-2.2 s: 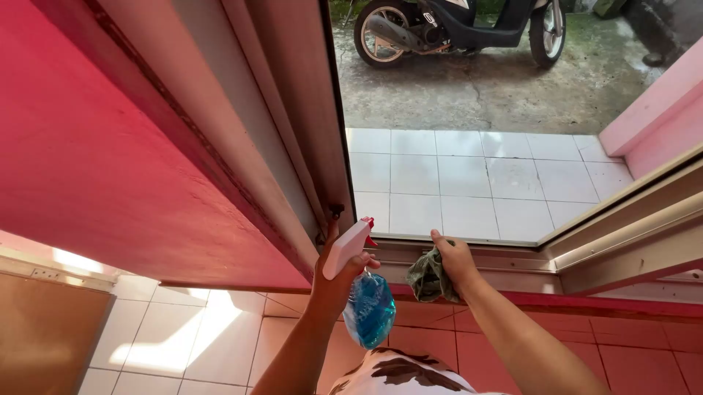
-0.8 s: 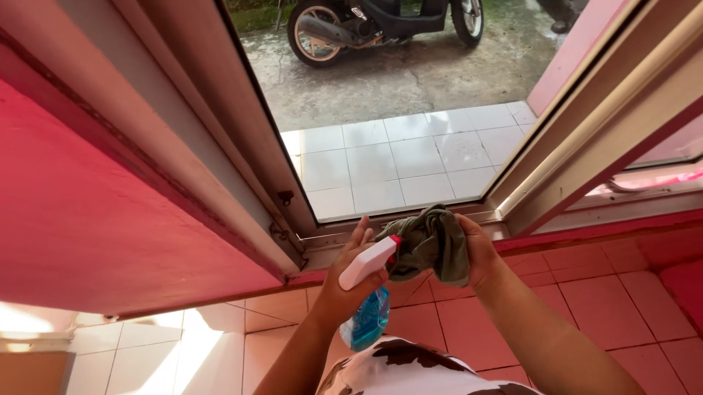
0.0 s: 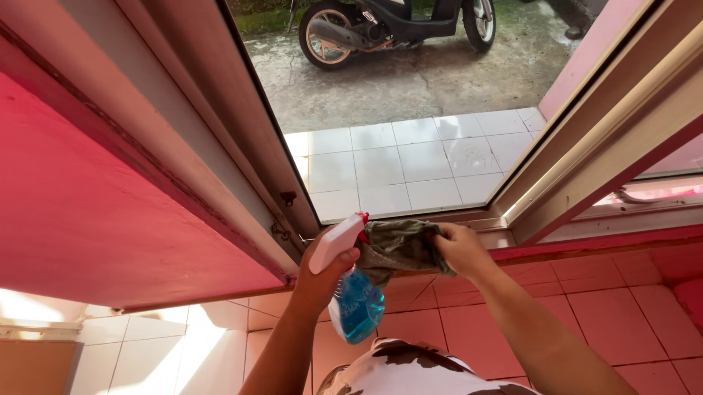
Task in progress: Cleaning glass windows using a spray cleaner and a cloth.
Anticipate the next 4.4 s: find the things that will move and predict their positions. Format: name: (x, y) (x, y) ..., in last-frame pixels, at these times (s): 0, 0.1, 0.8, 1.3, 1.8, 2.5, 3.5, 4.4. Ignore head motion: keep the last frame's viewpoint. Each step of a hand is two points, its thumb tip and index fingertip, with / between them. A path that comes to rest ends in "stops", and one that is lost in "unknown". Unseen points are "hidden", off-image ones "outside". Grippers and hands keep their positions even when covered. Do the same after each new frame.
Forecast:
spray bottle of blue cleaner: (351, 283) (348, 283) (368, 297) (364, 314) (339, 305) (290, 358) outside outside
green cloth: (401, 248) (401, 245) (401, 222) (372, 234) (381, 244) (304, 296) outside outside
left hand: (354, 252)/(351, 229) (353, 253)/(350, 233) (383, 276)/(382, 246) (392, 300)/(401, 275) (352, 280)/(345, 241) (260, 336)/(263, 309) outside outside
right hand: (429, 233)/(425, 235) (440, 228)/(435, 228) (439, 213)/(407, 209) (386, 234)/(370, 230) (394, 216)/(367, 216) (337, 263)/(310, 305) outside outside

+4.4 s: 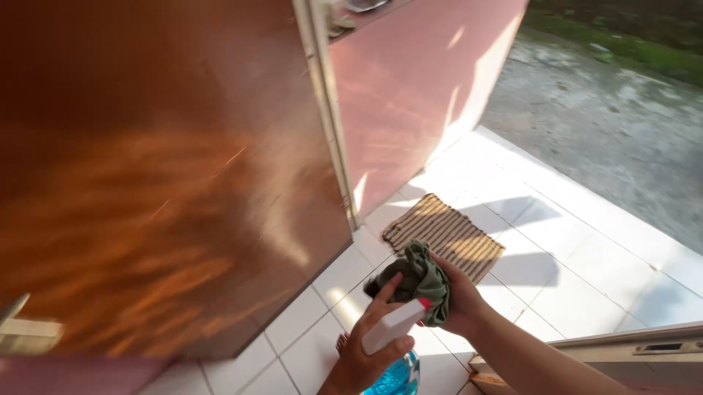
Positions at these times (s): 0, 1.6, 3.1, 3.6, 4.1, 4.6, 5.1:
spray bottle of blue cleaner: (393, 360) (539, 134) hidden hidden hidden hidden hidden
green cloth: (415, 282) (578, 139) hidden hidden outside outside hidden
left hand: (409, 340)/(416, 309) (557, 133)/(574, 135) unknown
right hand: (433, 254)/(406, 263) (605, 135)/(578, 132) unknown

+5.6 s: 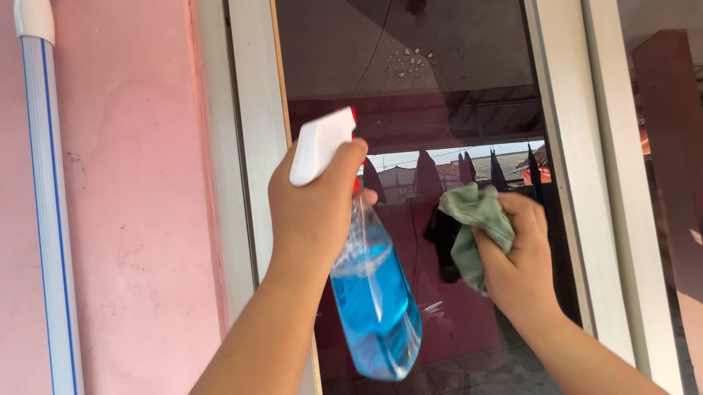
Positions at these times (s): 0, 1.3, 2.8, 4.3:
spray bottle of blue cleaner: (362, 252) (349, 270) (320, 213) (310, 210)
green cloth: (476, 230) (446, 100) outside outside
left hand: (357, 143)/(351, 135) (331, 171)/(351, 162) (315, 111)/(335, 122) (309, 83)/(330, 89)
right hand: (478, 227)/(491, 204) (436, 134)/(434, 88) outside outside

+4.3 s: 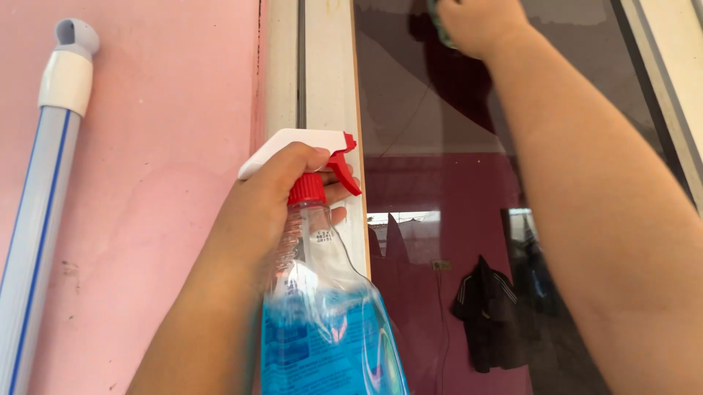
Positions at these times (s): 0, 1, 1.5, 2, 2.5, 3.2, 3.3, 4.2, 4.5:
spray bottle of blue cleaner: (319, 280) (331, 254) (317, 262) (313, 274) (322, 282) (330, 304) (329, 306) (315, 316) (326, 308)
green cloth: (442, 24) hidden hidden (559, 47) (535, 57) (363, 101) (365, 103) (582, 111) (590, 114)
left hand: (323, 139)/(344, 143) (321, 134)/(334, 143) (303, 155)/(317, 160) (295, 181)/(308, 176) (298, 185)/(309, 171) (314, 204)/(320, 174) (312, 208)/(318, 179) (291, 223)/(299, 195) (297, 214)/(303, 183)

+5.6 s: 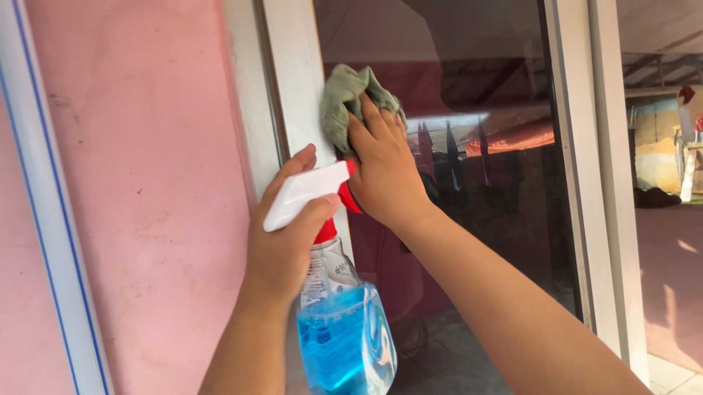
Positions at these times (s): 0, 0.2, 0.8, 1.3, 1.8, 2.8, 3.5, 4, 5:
spray bottle of blue cleaner: (333, 285) (339, 281) (298, 275) (266, 286) (265, 278) (254, 291) (260, 301) (250, 295) (253, 315)
green cloth: (357, 104) (356, 105) (432, 77) (483, 107) (464, 117) (289, 166) (416, 143) (483, 155) (326, 186)
left hand: (326, 197)/(311, 151) (324, 187)/(308, 142) (290, 192)/(271, 146) (259, 206)/(242, 163) (253, 201)/(240, 158) (242, 212)/(230, 170) (253, 220)/(243, 177) (241, 220)/(229, 175) (258, 236)/(248, 187)
right hand: (354, 160)/(349, 116) (352, 158)/(349, 114) (416, 113)/(428, 78) (465, 134)/(484, 104) (443, 141)/(464, 112) (286, 214)/(276, 172) (405, 179)/(407, 143) (467, 187)/(476, 154) (311, 236)/(312, 193)

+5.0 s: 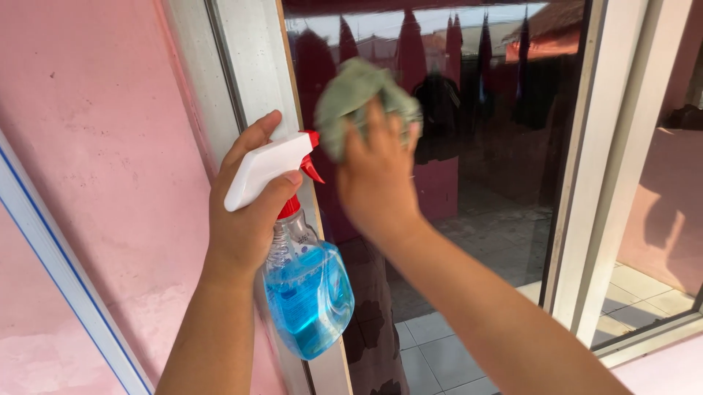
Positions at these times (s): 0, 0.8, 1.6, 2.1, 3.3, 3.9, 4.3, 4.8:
spray bottle of blue cleaner: (299, 252) (294, 259) (307, 264) (321, 269) (328, 330) (319, 339) (324, 348) (328, 353)
green cloth: (362, 108) (409, 136) (560, 125) (527, 159) (416, 200) (537, 181) (540, 192) (431, 217)
left hand: (295, 178)/(278, 119) (287, 185)/(264, 130) (298, 197)/(276, 141) (321, 206)/(298, 150) (317, 275)/(309, 240) (296, 286)/(300, 264) (303, 297)/(309, 275) (310, 305)/(314, 284)
right hand: (348, 164)/(347, 117) (395, 188)/(399, 148) (531, 165)/(547, 126) (498, 194)/(515, 152) (402, 246)/(409, 214) (511, 216)/(519, 182) (508, 220)/(530, 186) (404, 256)/(413, 226)

